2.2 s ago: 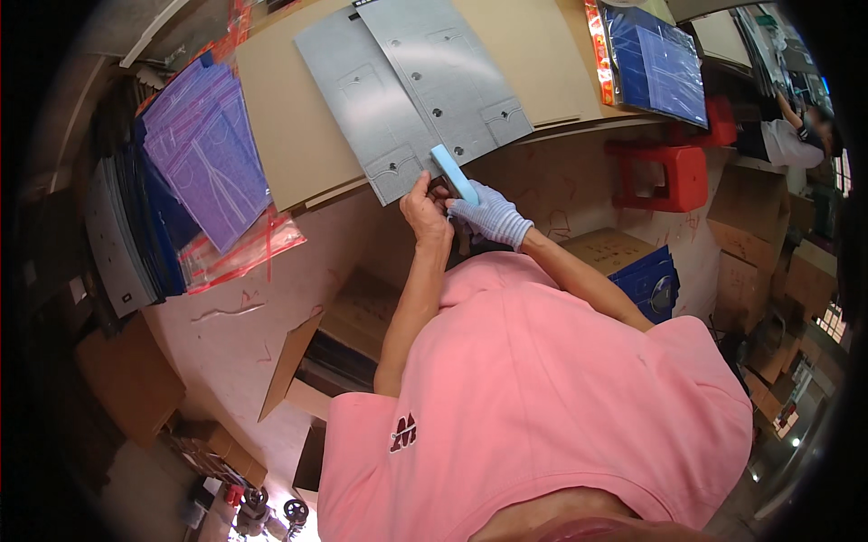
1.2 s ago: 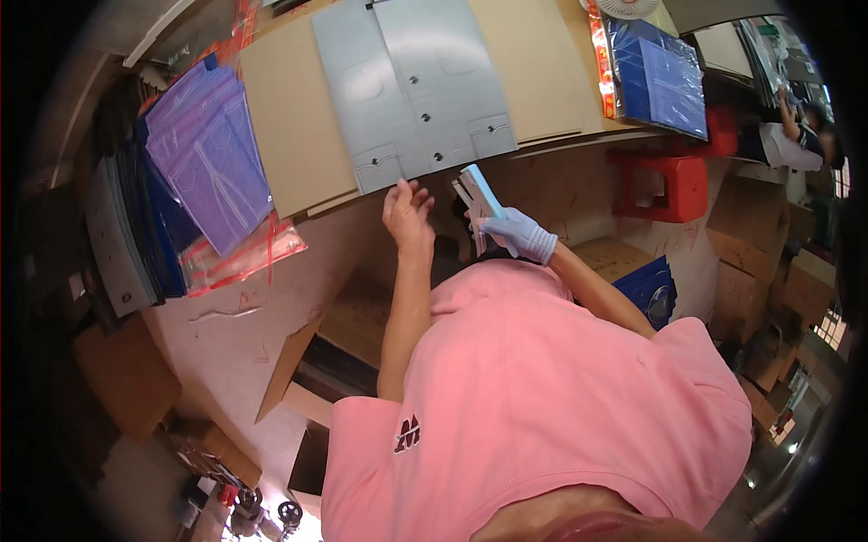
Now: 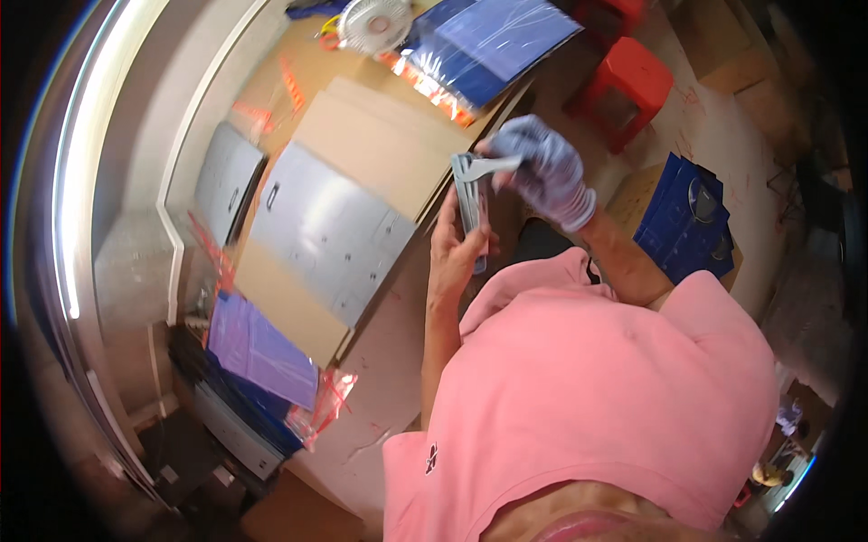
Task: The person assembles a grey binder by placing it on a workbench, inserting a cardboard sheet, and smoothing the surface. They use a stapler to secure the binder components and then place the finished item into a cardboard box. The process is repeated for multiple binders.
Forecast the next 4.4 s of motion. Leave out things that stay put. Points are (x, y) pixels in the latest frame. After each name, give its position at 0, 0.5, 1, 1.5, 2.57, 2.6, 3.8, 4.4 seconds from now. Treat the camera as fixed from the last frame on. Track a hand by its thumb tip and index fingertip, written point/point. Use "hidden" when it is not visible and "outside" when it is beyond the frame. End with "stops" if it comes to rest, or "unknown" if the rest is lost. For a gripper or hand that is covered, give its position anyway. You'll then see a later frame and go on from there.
light blue plier stapler: (472, 201) (599, 84) (567, 32) (500, 5) outside outside outside outside
left hand: (486, 226)/(464, 183) (591, 128)/(584, 93) (543, 16)/(558, 44) (481, 10)/(480, 8) outside outside outside outside
right hand: (496, 167)/(489, 154) (645, 50)/(615, 46) outside outside outside outside outside outside

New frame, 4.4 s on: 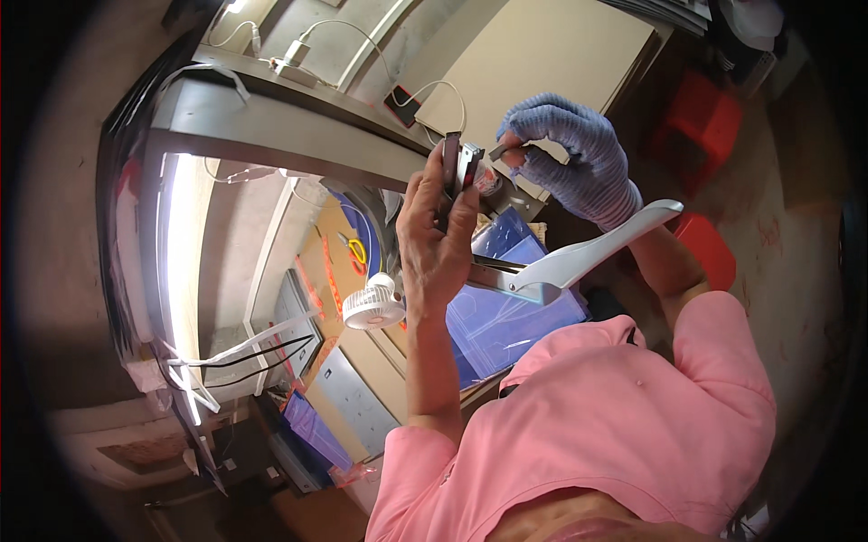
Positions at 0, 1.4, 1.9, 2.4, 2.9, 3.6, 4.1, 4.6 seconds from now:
light blue plier stapler: (513, 271) (501, 252) (498, 269) (509, 275) (520, 274) (527, 269) (537, 267) (544, 270)
small strip of staples: (498, 152) (482, 138) (465, 136) (457, 142) (471, 138) (473, 131) (484, 127) (491, 131)
left hand: (470, 189)/(443, 152) (431, 192)/(379, 148) (423, 181)/(371, 126) (435, 187)/(387, 136) (450, 186)/(407, 139) (452, 181)/(405, 135) (461, 178)/(416, 131) (482, 183)/(441, 140)
right hand: (509, 159)/(511, 141) (500, 149)/(502, 125) (483, 155)/(493, 121) (478, 151)/(486, 129) (498, 151)/(505, 121) (501, 138)/(507, 118) (509, 137)/(511, 116) (511, 141)/(515, 117)

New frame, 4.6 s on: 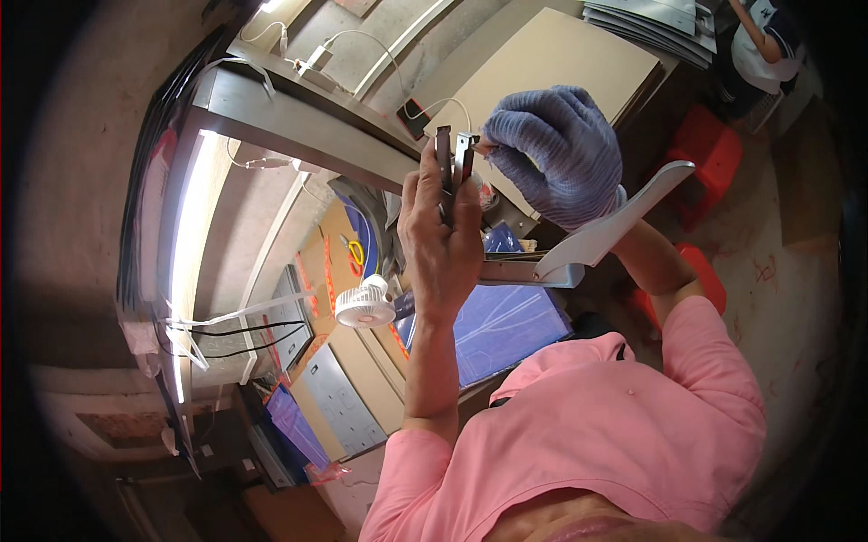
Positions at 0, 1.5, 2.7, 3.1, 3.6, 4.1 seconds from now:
light blue plier stapler: (518, 268) (430, 439) (407, 449) (414, 445) (466, 461) (466, 498)
left hand: (468, 186)/(437, 146) (375, 413)/(358, 393) (393, 443)/(387, 430) (417, 450)/(404, 433) (491, 472)/(464, 460) (488, 505)/(466, 500)
right hand: (493, 150)/(495, 128) (368, 409)/(357, 384) (404, 456)/(387, 447) (407, 448)/(391, 436) (439, 451)/(444, 451) (432, 491)/(434, 488)

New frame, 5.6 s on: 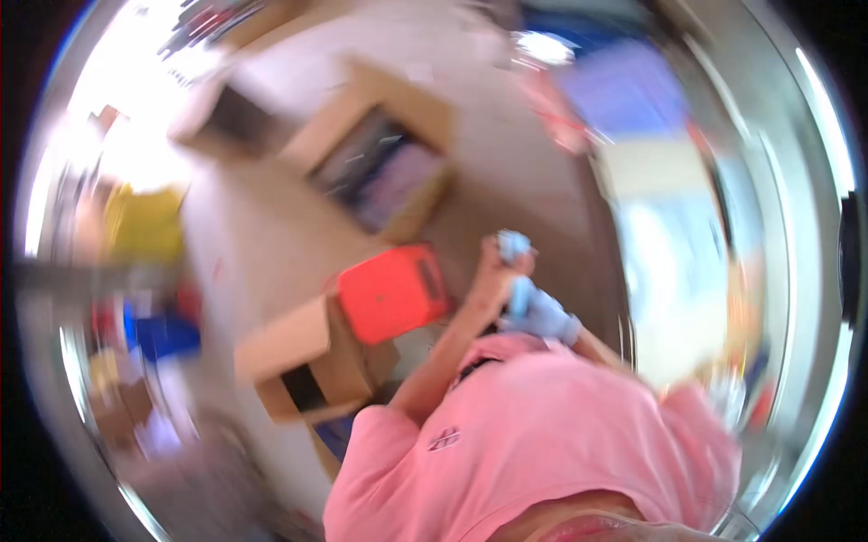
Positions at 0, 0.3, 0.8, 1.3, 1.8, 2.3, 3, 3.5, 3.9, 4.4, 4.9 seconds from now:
grey shirt-print binder cover: (673, 251) (673, 251) (673, 251) (663, 261) (663, 262) (660, 262) (664, 256) (657, 251) (657, 233) (662, 228) (650, 242)
light blue plier stapler: (515, 271) (592, 268) (602, 308) (579, 322) (583, 290) (584, 283) (594, 278) (584, 302) (670, 341) (676, 339) (676, 339)
left hand: (525, 255)/(513, 240) (602, 257)/(593, 243) (622, 286)/(608, 283) (616, 248)/(595, 254) (606, 222)/(594, 224) (601, 224)/(595, 223) (602, 238)/(600, 236) (601, 201)/(595, 198) (603, 213)/(607, 196) (611, 114)/(613, 111) (594, 226)/(582, 227)
right hand: (502, 326)/(507, 287) (559, 296)/(568, 276) (578, 314)/(581, 315) (557, 315)/(560, 319) (561, 288)/(560, 292) (562, 278)/(560, 284) (576, 268)/(572, 279) (566, 303)/(568, 314) (653, 340)/(664, 359) (682, 313)/(680, 310) (606, 272)/(594, 273)

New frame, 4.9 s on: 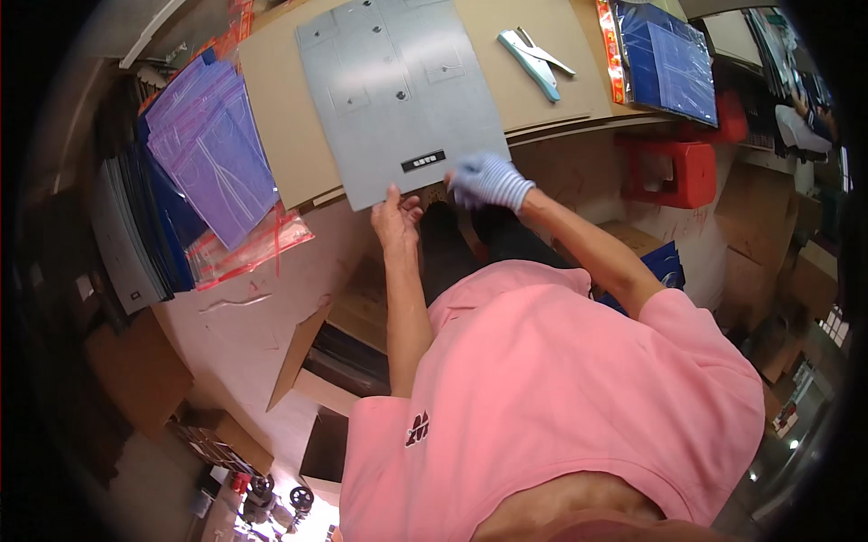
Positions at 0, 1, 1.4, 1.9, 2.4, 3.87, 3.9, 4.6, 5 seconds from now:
grey shirt-print binder cover: (399, 98) (400, 95) (403, 92) (408, 91) (427, 81) (430, 64) (435, 65) outside outside
light blue plier stapler: (533, 61) (560, 67) (529, 188) (507, 165) (508, 173) (655, 83) (662, 71) (673, 36) (611, 40)
left hand: (390, 183)/(392, 189) (423, 166)/(426, 165) (439, 164)/(437, 164) (450, 159)/(444, 154) (406, 166)/(412, 163) (392, 154)/(384, 143) (396, 155)/(386, 144) outside (288, 34)/(297, 29)
right hand: (450, 177)/(452, 188) (549, 83)/(557, 80) (523, 230)/(511, 203) (484, 194)/(494, 193) (495, 207)/(508, 191) (567, 106)/(585, 99) (571, 89)/(591, 81) (562, 62)/(583, 45) (575, 56)/(594, 44)

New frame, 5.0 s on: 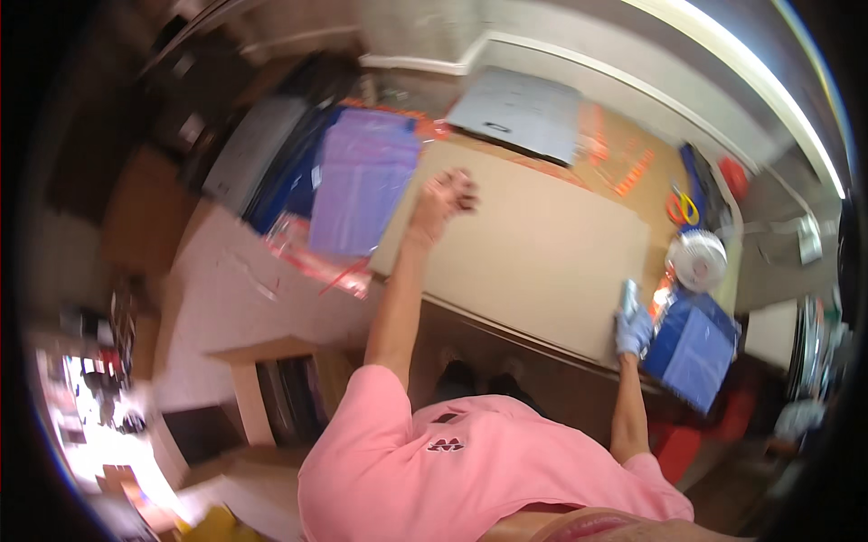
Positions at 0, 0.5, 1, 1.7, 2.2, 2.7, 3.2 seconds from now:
light blue plier stapler: (629, 304) (166, 415) hidden hidden hidden hidden hidden
left hand: (461, 176)/(467, 176) (183, 516)/(180, 506) (121, 469)/(102, 451) outside (295, 476)/(298, 475) (250, 412)/(254, 409) (218, 369)/(222, 371)
right hand: (620, 312)/(641, 308) (465, 227)/(463, 213) (310, 346)/(304, 344) (355, 387)/(353, 382) (302, 375)/(303, 376) (320, 245)/(323, 244) (267, 279)/(272, 279)

